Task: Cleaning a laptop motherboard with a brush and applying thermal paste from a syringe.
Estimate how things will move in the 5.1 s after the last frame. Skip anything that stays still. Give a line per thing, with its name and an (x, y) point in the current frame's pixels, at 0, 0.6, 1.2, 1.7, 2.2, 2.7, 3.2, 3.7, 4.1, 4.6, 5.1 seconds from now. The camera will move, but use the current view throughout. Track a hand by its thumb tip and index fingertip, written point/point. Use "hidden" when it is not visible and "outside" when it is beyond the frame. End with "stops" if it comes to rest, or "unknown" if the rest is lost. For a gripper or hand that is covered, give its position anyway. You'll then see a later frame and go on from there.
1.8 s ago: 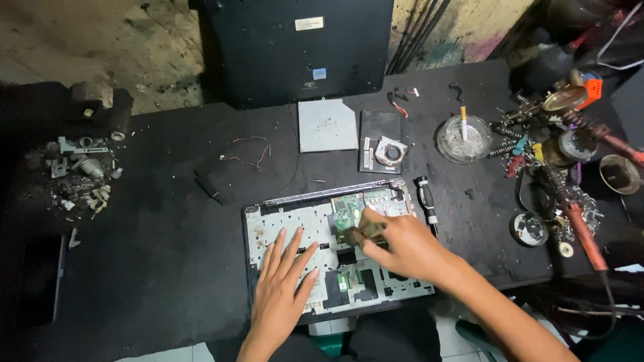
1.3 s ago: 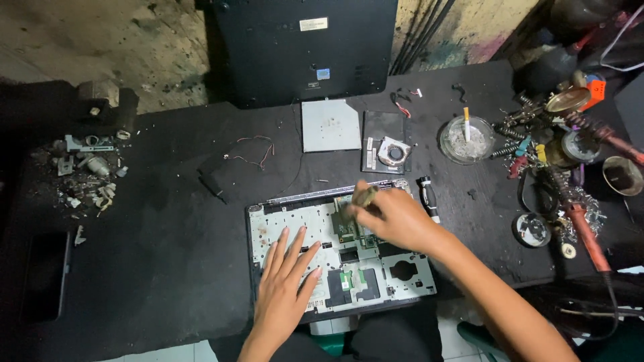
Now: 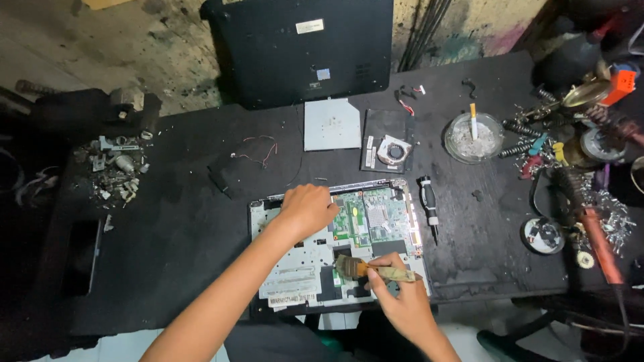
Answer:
wooden-handled paintbrush: (372, 270) (374, 270) (368, 215) (358, 199) (355, 217) (361, 226) (378, 201) (429, 189) (435, 202) (439, 266) (417, 269)
left hand: (336, 203)/(318, 219) (337, 199)/(318, 218) (327, 243)/(316, 206) (325, 241)/(316, 206) (325, 241)/(316, 206) (325, 242)/(326, 211) stops
right hand: (371, 272)/(371, 272) (370, 273)/(371, 272) (366, 222)/(364, 212) (354, 203)/(351, 202) (352, 219)/(353, 237) (358, 229)/(364, 249) (374, 204)/(369, 204) (422, 191)/(418, 189) (426, 203)/(425, 214) (435, 264)/(430, 272) (407, 271)/(405, 265)

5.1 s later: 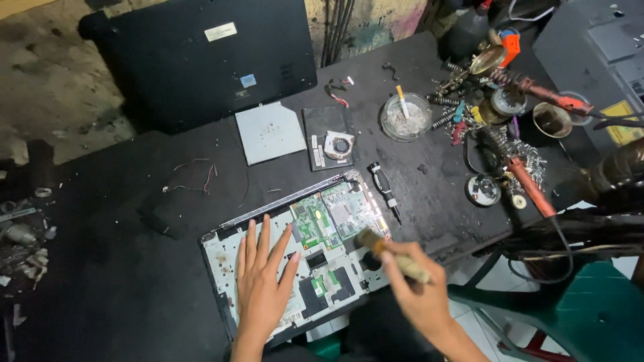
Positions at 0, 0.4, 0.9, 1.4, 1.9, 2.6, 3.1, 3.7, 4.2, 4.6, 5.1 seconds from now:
wooden-handled paintbrush: (392, 254) (356, 276) (377, 251) (369, 211) (324, 228) (324, 207) (324, 211) (324, 216) (327, 221) (329, 250) (326, 263)
right hand: (384, 259)/(380, 254) (346, 278)/(344, 279) (369, 249)/(365, 247) (361, 213)/(361, 210) (317, 227)/(329, 249) (318, 208)/(312, 211) (318, 210)/(316, 220) (320, 216)/(318, 225) (328, 217)/(327, 233) (322, 257)/(322, 255) (314, 270)/(318, 261)

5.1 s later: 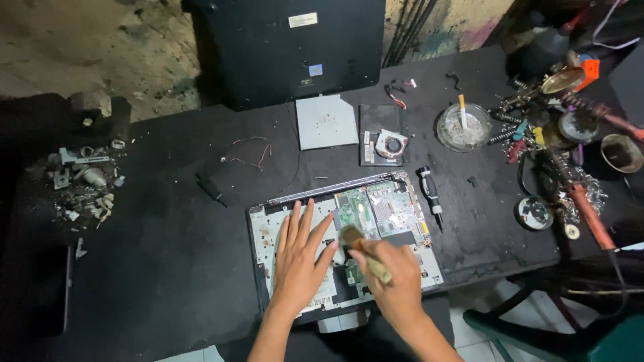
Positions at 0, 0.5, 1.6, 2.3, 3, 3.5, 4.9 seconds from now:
wooden-handled paintbrush: (365, 253) (405, 254) (442, 178) (457, 208) (462, 217) (443, 177) (422, 163)
right hand: (353, 257)/(358, 250) (396, 253)/(397, 245) (436, 179)/(433, 182) (458, 200)/(451, 215) (461, 216)/(455, 226) (438, 179)/(432, 183) (418, 160)/(414, 172)

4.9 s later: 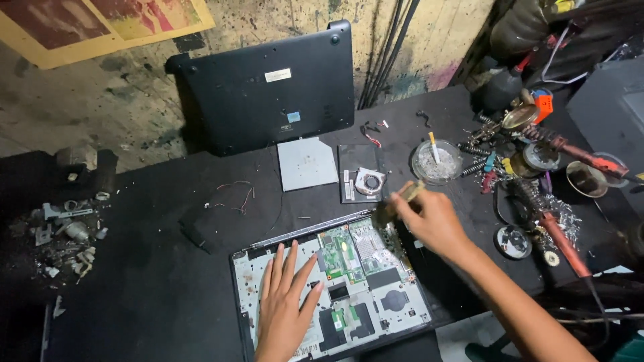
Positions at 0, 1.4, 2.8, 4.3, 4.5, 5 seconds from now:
wooden-handled paintbrush: (399, 202) (389, 227) (393, 249) (392, 247) (396, 251) (395, 251)
right hand: (394, 200)/(393, 211) (388, 232)/(377, 216) (409, 238)/(377, 213) (407, 237)/(377, 209) (424, 242)/(378, 213) (428, 251)/(380, 211)

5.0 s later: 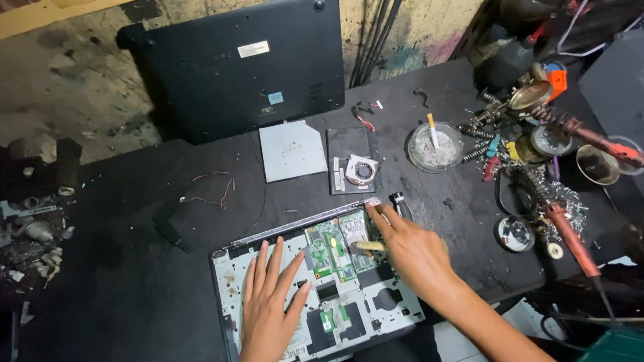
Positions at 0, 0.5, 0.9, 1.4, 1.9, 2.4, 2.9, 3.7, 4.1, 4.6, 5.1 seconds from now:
wooden-handled paintbrush: (388, 247) (388, 246) (396, 220) (389, 221) (392, 227) (391, 234) (390, 242) (399, 250) (446, 230) (406, 215) (417, 249)
left hand: (311, 285)/(304, 249) (309, 287)/(304, 250) (351, 207)/(352, 202) (358, 203)/(360, 202) (360, 201)/(362, 203) (360, 202)/(358, 204) (361, 203)/(356, 203) (360, 213)/(363, 201) (377, 242)/(380, 203) (384, 304)/(371, 253) (379, 301)/(366, 255)
right hand: (424, 247)/(372, 204) (400, 245)/(370, 206) (382, 215)/(379, 210) (381, 220)/(373, 210) (393, 229)/(371, 214) (401, 235)/(372, 216) (389, 234)/(377, 219) (416, 253)/(384, 204) (445, 215)/(420, 226) (403, 209)/(418, 229) (412, 241)/(413, 260)

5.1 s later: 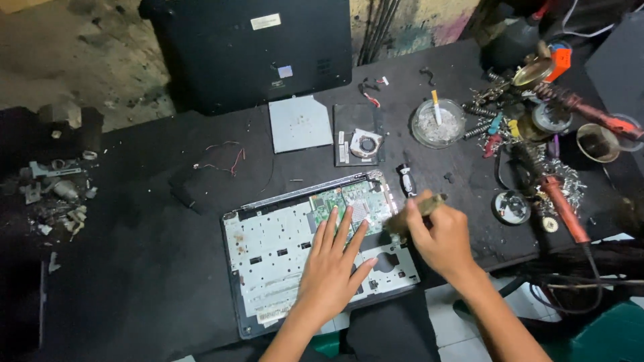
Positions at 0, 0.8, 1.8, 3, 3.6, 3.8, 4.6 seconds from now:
wooden-handled paintbrush: (415, 213) (381, 206) (376, 180) (336, 224) (350, 199) (343, 224) (400, 221)
left hand: (377, 260)/(367, 218) (377, 260)/(351, 214) (377, 261)/(356, 216) (318, 259)/(305, 218) stops
right hand: (411, 205)/(411, 224) (373, 204)/(382, 216) (370, 180)/(382, 186) (328, 225)/(335, 235) (340, 200)/(334, 205) (337, 223)/(339, 237) (399, 214)/(393, 227)

